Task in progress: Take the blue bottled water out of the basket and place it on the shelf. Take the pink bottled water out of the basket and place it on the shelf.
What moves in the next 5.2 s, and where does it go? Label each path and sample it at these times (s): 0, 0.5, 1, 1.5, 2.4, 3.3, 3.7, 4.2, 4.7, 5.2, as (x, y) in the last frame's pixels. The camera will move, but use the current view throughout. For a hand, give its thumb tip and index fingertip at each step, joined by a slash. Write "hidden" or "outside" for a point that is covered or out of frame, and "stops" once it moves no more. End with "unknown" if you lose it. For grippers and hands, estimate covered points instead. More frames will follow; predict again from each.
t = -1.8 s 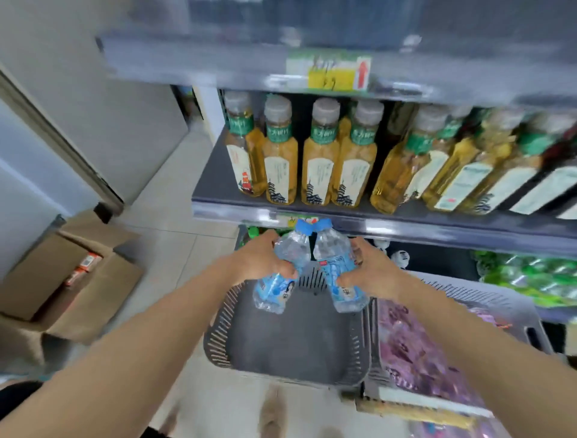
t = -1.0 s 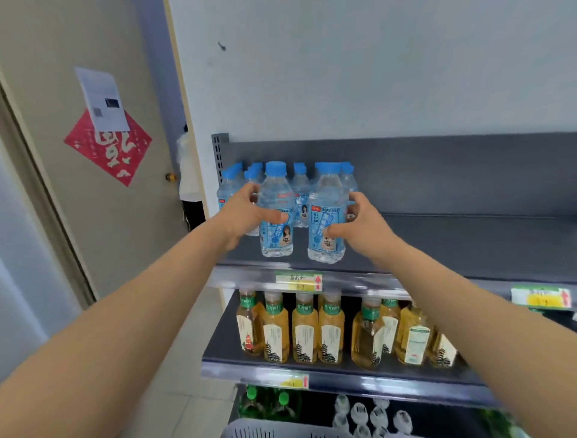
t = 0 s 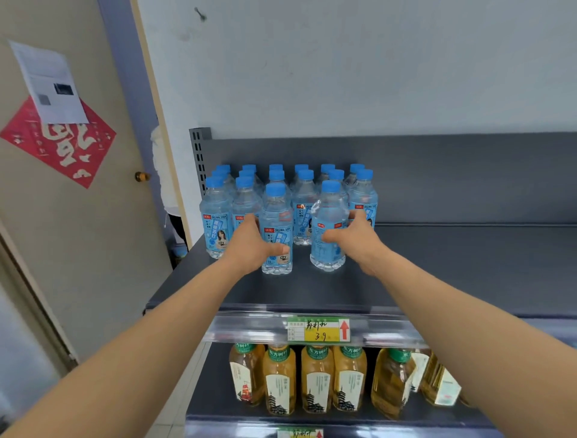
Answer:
blue-capped water bottle: (276, 229) (277, 226) (281, 219) stops
blue-capped water bottle: (329, 227) (327, 226) (312, 220) stops
pink-capped water bottle: hidden hidden hidden hidden hidden outside outside outside outside (450, 237)
pink-capped water bottle: hidden hidden hidden hidden hidden hidden outside outside outside (538, 241)
left hand: (288, 246)/(268, 226) (288, 241)/(266, 226) (275, 233)/(264, 239) (326, 248)/(319, 252) outside outside outside outside outside (485, 202)/(461, 197)
right hand: (321, 238)/(337, 219) (320, 234)/(325, 223) (310, 232)/(322, 222) (358, 245)/(353, 237) outside outside outside outside outside (520, 192)/(524, 194)

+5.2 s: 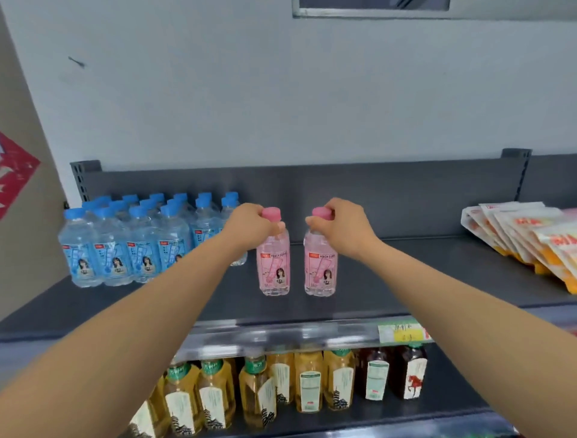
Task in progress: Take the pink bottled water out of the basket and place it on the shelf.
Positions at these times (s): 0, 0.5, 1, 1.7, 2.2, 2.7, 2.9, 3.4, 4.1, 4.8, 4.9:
pink-capped water bottle: (273, 254) (263, 240) (264, 222) (268, 215) stops
pink-capped water bottle: (321, 254) (292, 238) (288, 222) (289, 213) stops
pink-capped water bottle: hidden hidden hidden hidden hidden outside outside outside outside (325, 267) (312, 259)
pink-capped water bottle: hidden hidden hidden hidden outside outside outside outside outside (382, 264) (369, 260)
left hand: (285, 224)/(276, 220) (275, 272)/(266, 255) (256, 247)/(252, 240) (266, 250)/(268, 246) (362, 332)/(369, 329) outside outside outside outside (328, 232)/(320, 225) (317, 226)/(310, 220)
right hand: (308, 215)/(318, 216) (289, 260)/(302, 237) (288, 248)/(297, 233) (297, 249)/(297, 238) (373, 323)/(364, 320) outside outside outside outside (377, 212)/(379, 207) (363, 214)/(365, 209)

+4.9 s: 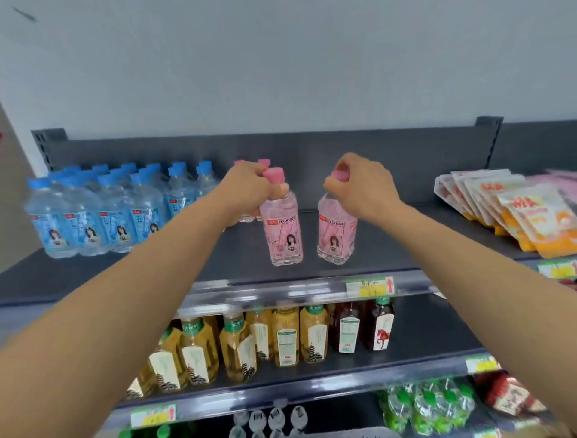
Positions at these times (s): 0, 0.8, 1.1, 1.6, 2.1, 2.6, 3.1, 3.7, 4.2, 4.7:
pink-capped water bottle: (280, 219) (279, 207) (290, 197) (287, 191) stops
pink-capped water bottle: (337, 221) (314, 207) (315, 197) (310, 190) (308, 185) stops
pink-capped water bottle: outside outside outside outside outside outside outside outside outside (349, 417)
pink-capped water bottle: hidden hidden hidden hidden hidden outside outside outside outside (404, 417)
left hand: (286, 188)/(280, 183) (285, 234)/(281, 219) (294, 218)/(286, 210) (278, 213)/(278, 213) (310, 213)/(314, 209) (357, 403)/(364, 405) outside outside outside (354, 432)/(338, 406)
right hand: (330, 175)/(334, 171) (301, 225)/(316, 202) (308, 219)/(317, 197) (317, 215)/(317, 207) (331, 209)/(324, 200) (384, 383)/(381, 384) outside outside outside (385, 381)/(397, 343)

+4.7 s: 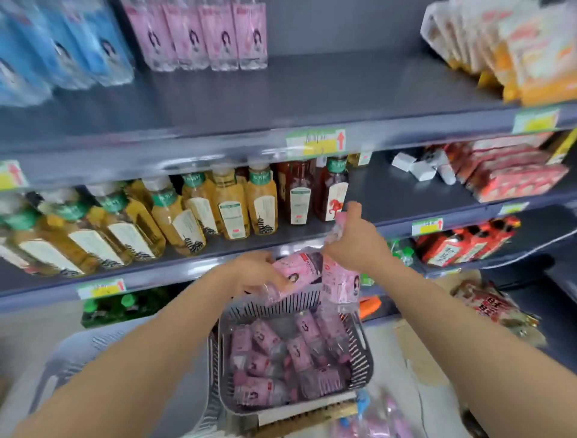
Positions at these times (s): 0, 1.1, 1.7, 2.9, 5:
pink-capped water bottle: (290, 274) (215, 43) (253, 28) (279, 1) (279, 1)
pink-capped water bottle: (341, 269) (262, 30) (297, 27) (311, 11) (311, 11)
left hand: (294, 285)/(282, 267) (235, 88)/(219, 57) (267, 70)/(249, 47) (295, 49)/(298, 42) (315, 333)/(319, 324)
right hand: (327, 241)/(345, 206) (236, 25)/outside (285, 68)/(304, 38) (333, 35)/(325, 21) (335, 351)/(335, 353)

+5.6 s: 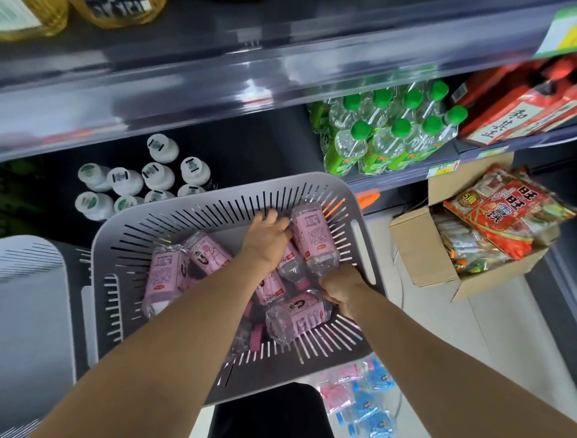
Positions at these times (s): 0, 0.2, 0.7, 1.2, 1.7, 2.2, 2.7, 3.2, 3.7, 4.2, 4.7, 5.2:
pink-capped water bottle: (288, 258) (287, 261) (286, 264) (184, 257) hidden hidden hidden hidden hidden hidden hidden hidden
pink-capped water bottle: (315, 238) (315, 239) (315, 239) (304, 281) hidden hidden hidden hidden hidden hidden hidden hidden
left hand: (284, 247)/(293, 231) (278, 253)/(298, 229) (277, 262)/(286, 241) (186, 276)/(174, 208) unknown
right hand: (322, 280)/(324, 276) (323, 282)/(322, 276) (326, 269)/(337, 260) (339, 177)/(356, 200) unknown

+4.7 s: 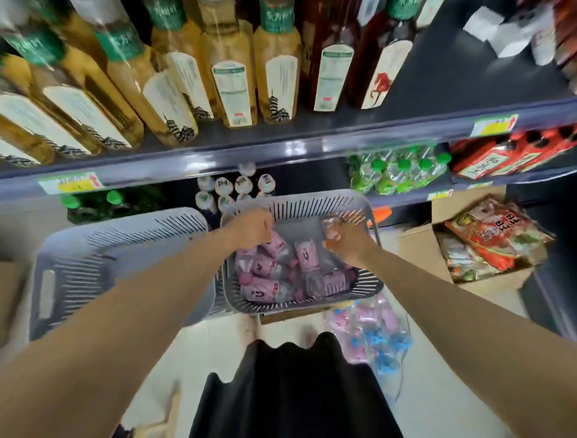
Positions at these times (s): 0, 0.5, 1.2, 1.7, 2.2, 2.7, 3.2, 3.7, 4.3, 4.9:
pink-capped water bottle: (245, 257) (246, 247) (250, 239) (275, 238) (266, 178) outside outside outside outside outside
pink-capped water bottle: (329, 283) (323, 285) (320, 286) (320, 258) (372, 140) outside outside outside outside outside
left hand: (269, 237)/(269, 233) (254, 266)/(247, 252) (270, 240)/(254, 223) (278, 225)/(276, 224) (277, 127)/(280, 119) unknown
right hand: (326, 241)/(330, 242) (326, 272)/(334, 264) (310, 273)/(335, 272) (313, 250)/(317, 247) (362, 165)/(373, 95) unknown

